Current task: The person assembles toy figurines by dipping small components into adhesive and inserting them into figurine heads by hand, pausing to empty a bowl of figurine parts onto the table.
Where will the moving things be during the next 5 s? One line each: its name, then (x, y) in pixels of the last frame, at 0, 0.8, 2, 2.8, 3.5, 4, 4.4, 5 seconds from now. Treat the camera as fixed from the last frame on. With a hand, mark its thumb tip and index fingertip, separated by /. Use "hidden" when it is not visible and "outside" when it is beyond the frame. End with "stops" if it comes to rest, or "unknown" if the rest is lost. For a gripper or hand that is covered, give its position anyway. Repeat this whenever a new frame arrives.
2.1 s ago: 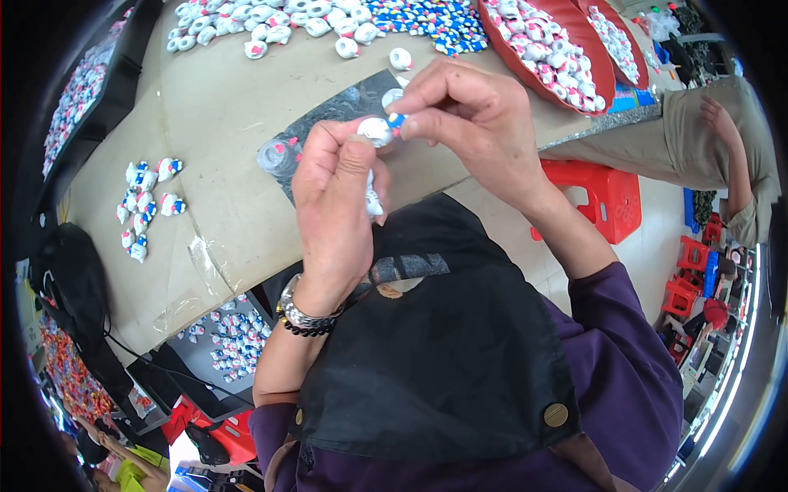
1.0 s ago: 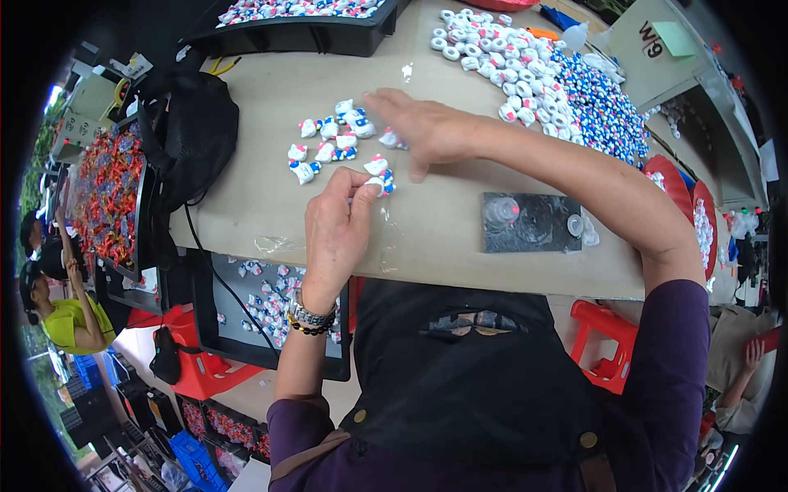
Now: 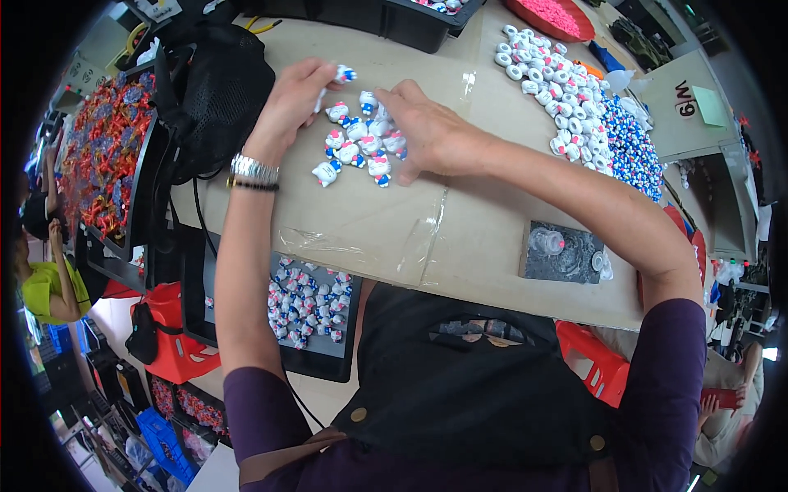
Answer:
large red scalloped bowl: (676, 226) (676, 226) (661, 260) (650, 258) (657, 257) (501, 77) (428, 59) (461, 56)
bunch of assembled figurines: (359, 141) (256, 263) hidden hidden hidden hidden hidden hidden
white figurine head: (339, 74) (268, 213) (327, 99) hidden hidden hidden hidden hidden
small blue figurine body: (350, 75) (274, 212) (335, 105) hidden hidden hidden hidden hidden
handful of white figurine heads: (319, 101) (246, 226) (300, 109) hidden hidden (477, 213) hidden hidden
left hand: (330, 63)/(336, 77) (273, 193)/(268, 217) (328, 89)/(314, 108) (292, 300)/(286, 292) (460, 315)/(453, 302) (510, 155)/(492, 158) (486, 160)/(453, 136) (528, 186)/(508, 161)
right hand: (406, 175)/(386, 93) (306, 287)/(276, 235) (680, 301)/(690, 290) (674, 317)/(661, 312) (686, 306)/(688, 293) (584, 66)/(568, 58) (499, 15)/(491, 28) (530, 15)/(515, 16)

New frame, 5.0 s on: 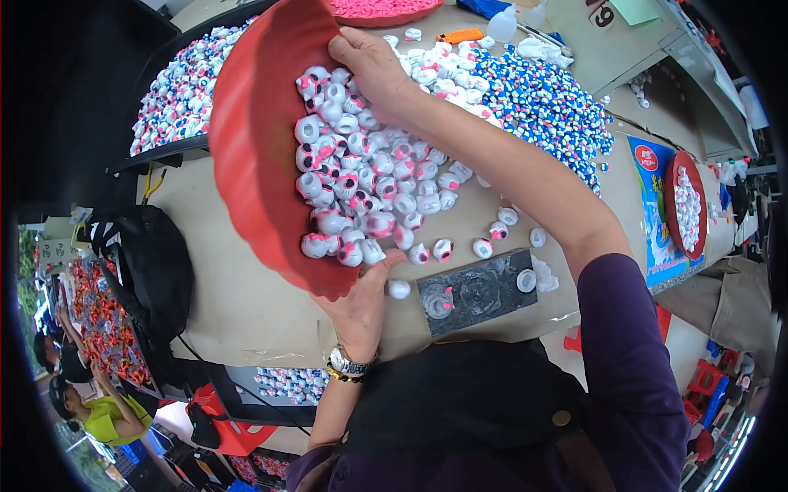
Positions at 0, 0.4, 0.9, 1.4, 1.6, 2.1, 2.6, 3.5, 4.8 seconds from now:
large red scalloped bowl: (283, 148) (327, 140) (306, 131) (273, 134) (284, 144) (239, 16) (650, 151) (709, 209) hidden
left hand: (399, 249)/(364, 238) (402, 252)/(372, 248) (387, 274)/(360, 269) (328, 228)/(333, 225) (328, 217)/(331, 210) (319, 195)/(316, 173) (304, 194)/(293, 175) outside (274, 325)/(303, 333)
right hand: (330, 42)/(319, 53) (334, 34)/(323, 32) (343, 16)/(325, 17) (368, 3)/(347, 4) (380, 2)/(357, 3) outside (684, 220)/(681, 201) (707, 244)/(708, 243) (669, 211)/(670, 188)

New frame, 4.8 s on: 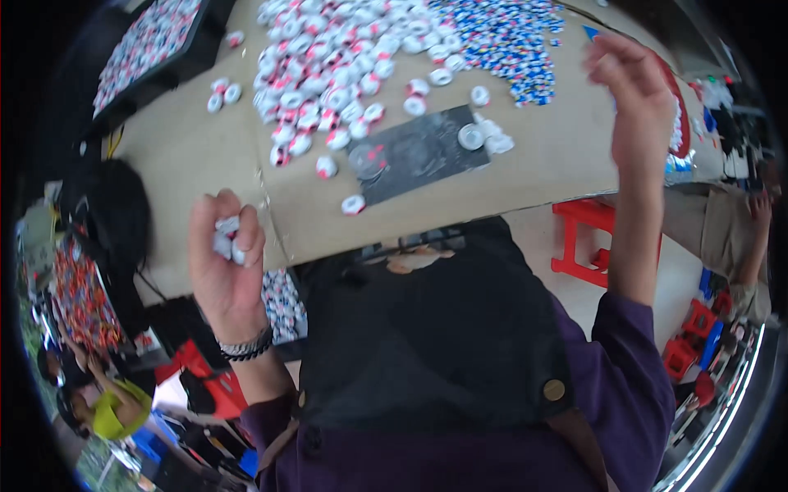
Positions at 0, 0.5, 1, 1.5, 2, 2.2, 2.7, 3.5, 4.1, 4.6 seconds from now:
handful of white figurine heads: (229, 240) (277, 229) (327, 219) (373, 256) (369, 246) (336, 134) hidden hidden hidden hidden
white and pink figurine head: (353, 204) (345, 208) (344, 205) (378, 221) (375, 198) (360, 65) outside hidden hidden hidden
white and pink figurine head: hidden hidden hidden hidden hidden hidden hidden hidden (433, 199) (454, 174)
small blue figurine body: hidden hidden (531, 106) (507, 117) (523, 119) (534, 115) (552, 112) (510, 117) (473, 145) (492, 150)
left hand: (190, 205)/(220, 212) (351, 220)/(338, 200) (354, 215)/(345, 182) (375, 230)/(387, 206) (353, 194)/(396, 174) (359, 56)/(384, 57) outside outside (414, 191)/(440, 181) (450, 178)/(447, 151)
right hand: (626, 56)/(622, 36) (547, 113)/(546, 104) (533, 112)/(531, 98) (513, 120)/(507, 101) (527, 114)/(522, 110) (547, 106)/(538, 107) (558, 111)/(549, 104) (515, 122)/(515, 109) (488, 148)/(484, 141) (497, 153)/(494, 145)

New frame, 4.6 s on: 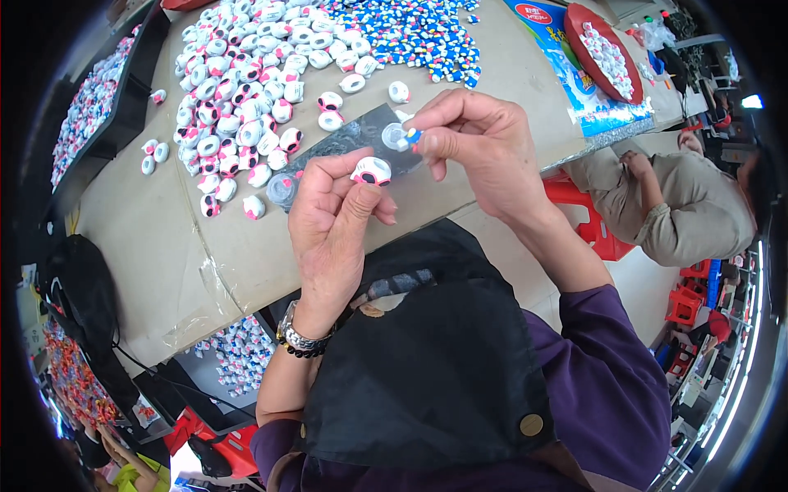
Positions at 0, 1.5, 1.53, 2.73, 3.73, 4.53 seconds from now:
white and pink figurine head: (371, 172) (181, 272) (180, 272) (158, 281) stops
white and pink figurine head: hidden hidden hidden (304, 227) (344, 218) (359, 165)
small blue figurine body: hidden (441, 81) (442, 82) (443, 101) (402, 132) (411, 126)
left hand: (370, 178)/(366, 153) (195, 240)/(190, 239) (189, 242)/(184, 240) (281, 232)/(321, 199) (341, 221)/(361, 197) (353, 162)/(370, 153)
right hand: (420, 138)/(414, 130) (451, 77)/(441, 74) (454, 78)/(442, 74) (461, 91)/(439, 82) (414, 128)/(401, 113) (415, 122)/(429, 97)

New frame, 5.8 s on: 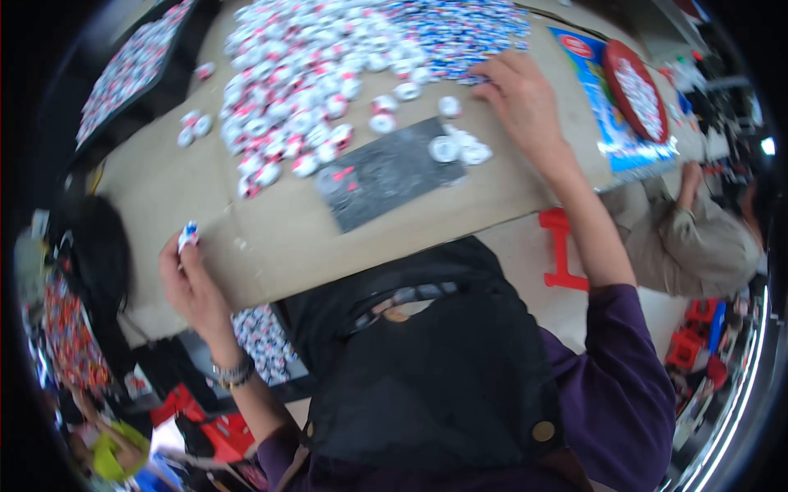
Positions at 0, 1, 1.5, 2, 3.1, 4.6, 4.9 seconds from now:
white and pink figurine head: hidden hidden (189, 226) (344, 217) (396, 218) (348, 230) (216, 232)
small blue figurine body: hidden (492, 86) (482, 105) (492, 110) (449, 151) (373, 227) (226, 222)
white and pink figurine head: hidden hidden (209, 228) (349, 251) (387, 259) hidden hidden
white and pink figurine head: hidden hidden (213, 250) (337, 281) (376, 281) (323, 258) (305, 274)
left hand: (189, 242)/(188, 232) (284, 181)/(259, 157) (192, 202)/(209, 217) (307, 205)/(363, 188) (384, 216)/(405, 200) (350, 231)/(343, 221) (220, 230)/(215, 230)
right hand: (483, 87)/(480, 73) (492, 85)/(483, 78) (489, 98)/(470, 90) (508, 101)/(489, 99) (467, 153)/(462, 147) (462, 153)/(454, 139) (477, 93)/(480, 93)

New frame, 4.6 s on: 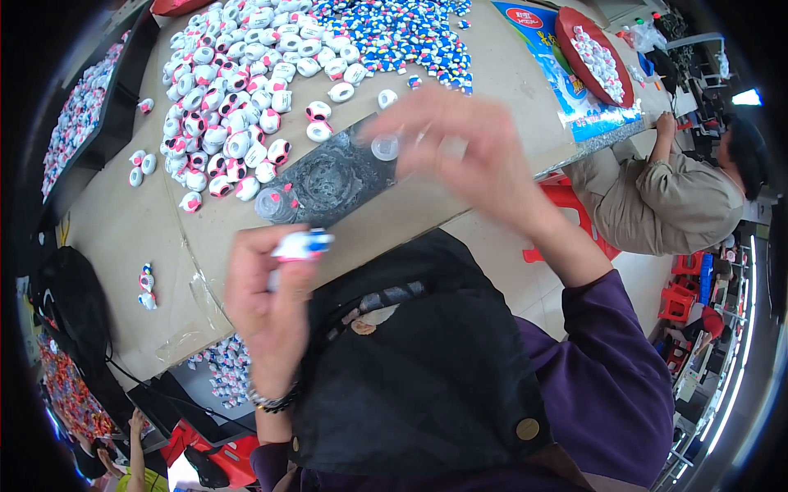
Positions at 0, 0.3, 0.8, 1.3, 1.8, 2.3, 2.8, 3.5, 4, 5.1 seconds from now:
white and pink figurine head: (293, 248) (175, 267) (153, 231) stops
small blue figurine body: (319, 241) (183, 256) (162, 240) stops
white and pink figurine head: hidden hidden (227, 282) (315, 229) (341, 205) (351, 203) (338, 235) (144, 260) stops
small blue figurine body: hidden hidden (401, 131) (386, 146) (396, 138) (375, 193) hidden hidden (146, 248) (146, 248)
white and pink figurine head: (273, 282) (258, 301) (235, 332) (323, 283) (340, 262) (347, 266) (257, 293) (171, 320) (287, 256) (359, 174)
small blue figurine body: hidden hidden hidden hidden hidden hidden hidden hidden (398, 138) (411, 126)
left hand: (295, 249)/(288, 239) (178, 265)/(174, 265) (213, 277)/(216, 245) (303, 216)/(343, 190) (320, 191)/(354, 171) (354, 204)/(359, 181) (334, 238)/(328, 214) (145, 297)/(143, 269) (275, 274)/(289, 230) (357, 184)/(357, 158)
right hand: (400, 147)/(388, 133) (418, 79)/(422, 78) (408, 131)/(409, 119) (403, 143)/(396, 134) (400, 139)/(393, 128) (385, 192)/(378, 180) (368, 231)/(359, 214) (411, 70)/(401, 60) (406, 136)/(400, 128) (415, 117)/(409, 121)

